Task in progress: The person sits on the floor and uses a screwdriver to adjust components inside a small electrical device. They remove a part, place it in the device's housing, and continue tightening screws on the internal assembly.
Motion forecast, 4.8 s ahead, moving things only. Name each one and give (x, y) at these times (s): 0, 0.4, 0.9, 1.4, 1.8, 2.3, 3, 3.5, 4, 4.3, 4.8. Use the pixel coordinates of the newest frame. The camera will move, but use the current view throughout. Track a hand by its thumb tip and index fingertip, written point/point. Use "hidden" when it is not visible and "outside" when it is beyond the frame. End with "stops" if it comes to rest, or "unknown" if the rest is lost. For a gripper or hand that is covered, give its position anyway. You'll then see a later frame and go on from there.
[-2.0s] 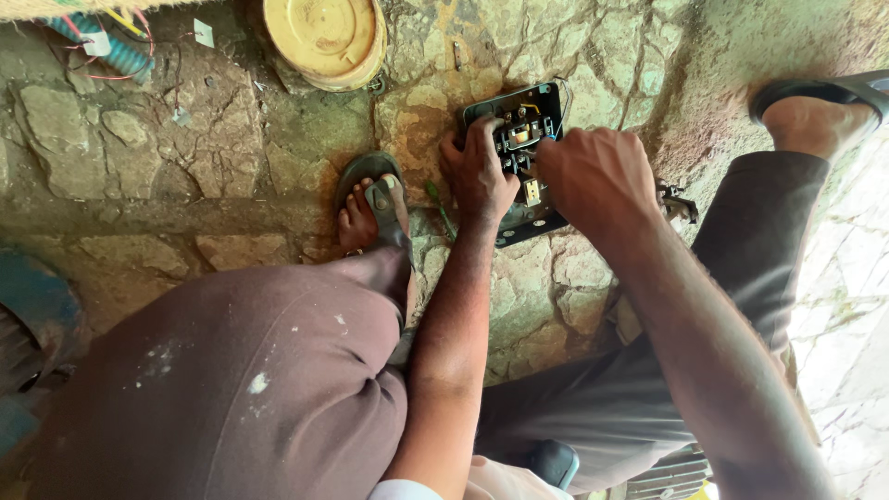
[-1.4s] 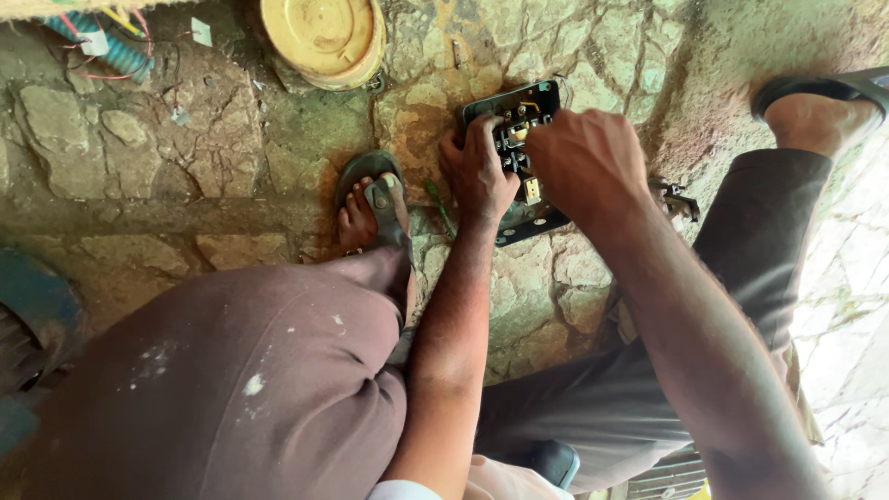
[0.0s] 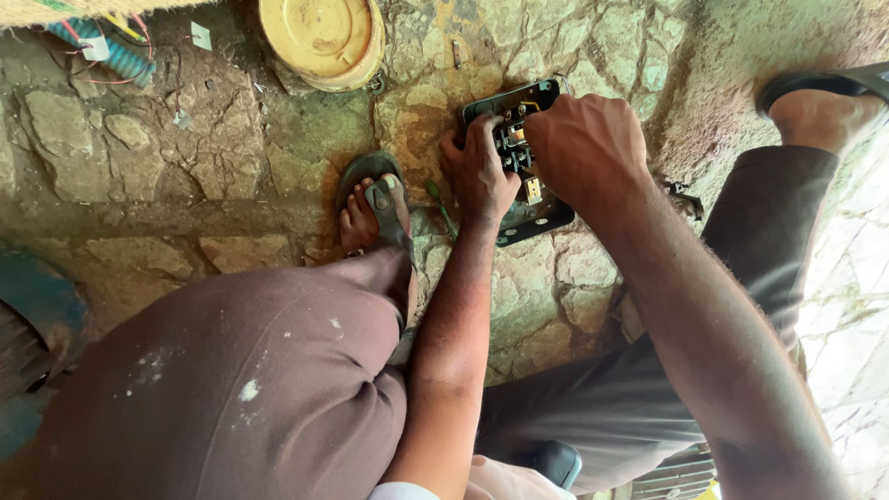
right hand: (566, 134)/(569, 153) (556, 156)/(565, 175) (577, 146)/(569, 167) (560, 132)/(550, 147) (582, 156)/(575, 183) (578, 143)/(571, 168) (578, 145)/(576, 171) (573, 143)/(566, 160) (580, 152)/(577, 175) (559, 130)/(549, 148) (573, 154)/(576, 174)

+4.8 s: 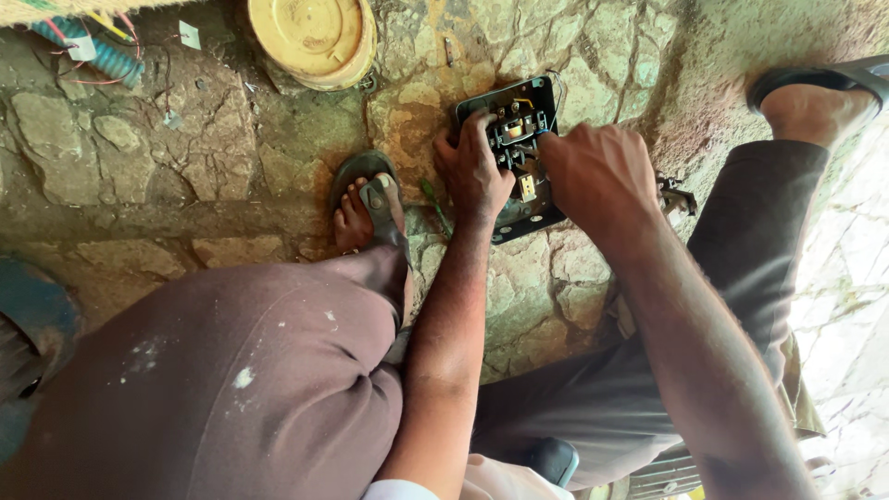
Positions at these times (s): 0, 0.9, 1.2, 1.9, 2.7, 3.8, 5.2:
screwdriver with a metal shaft: (531, 151) (528, 153) (527, 153) (526, 153) (534, 155) (574, 151) (558, 146)
right hand: (567, 153)/(570, 172) (568, 154)/(564, 185) (553, 125)/(550, 143) (557, 162)/(560, 180) (563, 157)/(565, 179) (591, 169)/(606, 174) (606, 161)/(570, 147)

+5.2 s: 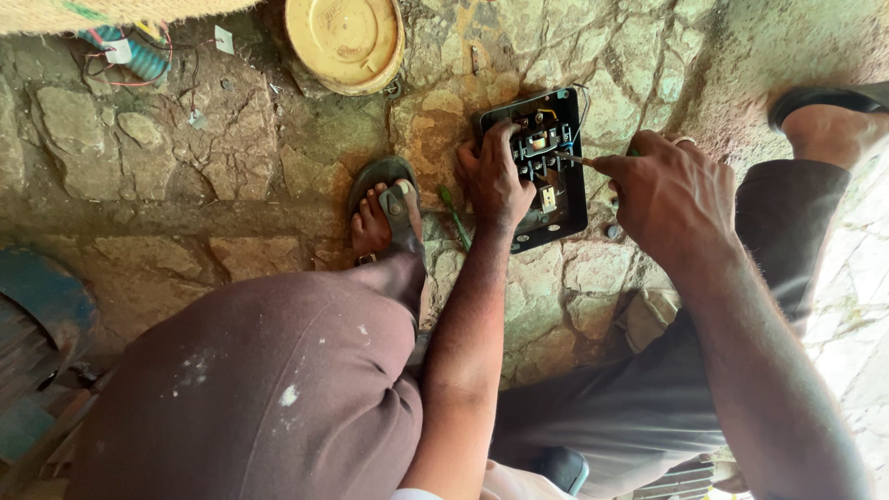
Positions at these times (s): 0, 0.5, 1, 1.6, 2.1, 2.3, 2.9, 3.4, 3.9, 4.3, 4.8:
screwdriver with a metal shaft: (583, 161) (581, 159) (577, 158) (585, 156) (580, 157) (578, 155) (566, 153) (569, 151) (579, 155) (574, 158) (573, 158)
right hand: (631, 179)/(595, 163) (625, 175)/(589, 162) (613, 162)/(604, 155) (622, 154)/(610, 140) (614, 157)/(614, 174) (602, 179)/(615, 177) (608, 152)/(611, 174) (615, 161)/(604, 152) (590, 182)/(610, 182) (610, 175)/(623, 170) (593, 173)/(609, 192)

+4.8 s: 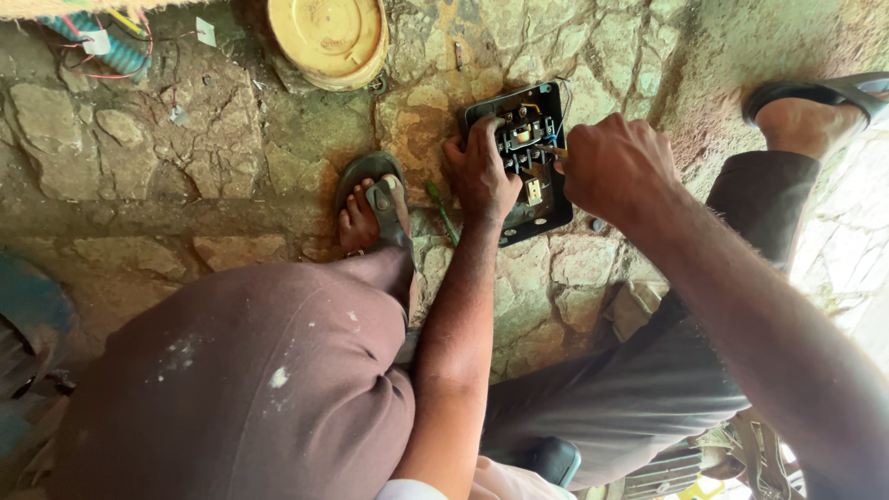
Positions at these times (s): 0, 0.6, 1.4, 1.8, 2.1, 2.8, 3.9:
right hand: (579, 165)/(595, 183) (582, 176)/(600, 182) (596, 153)/(592, 146) (577, 162)/(615, 181) (605, 163)/(620, 174) (588, 152)/(587, 155) (614, 178)/(622, 184)

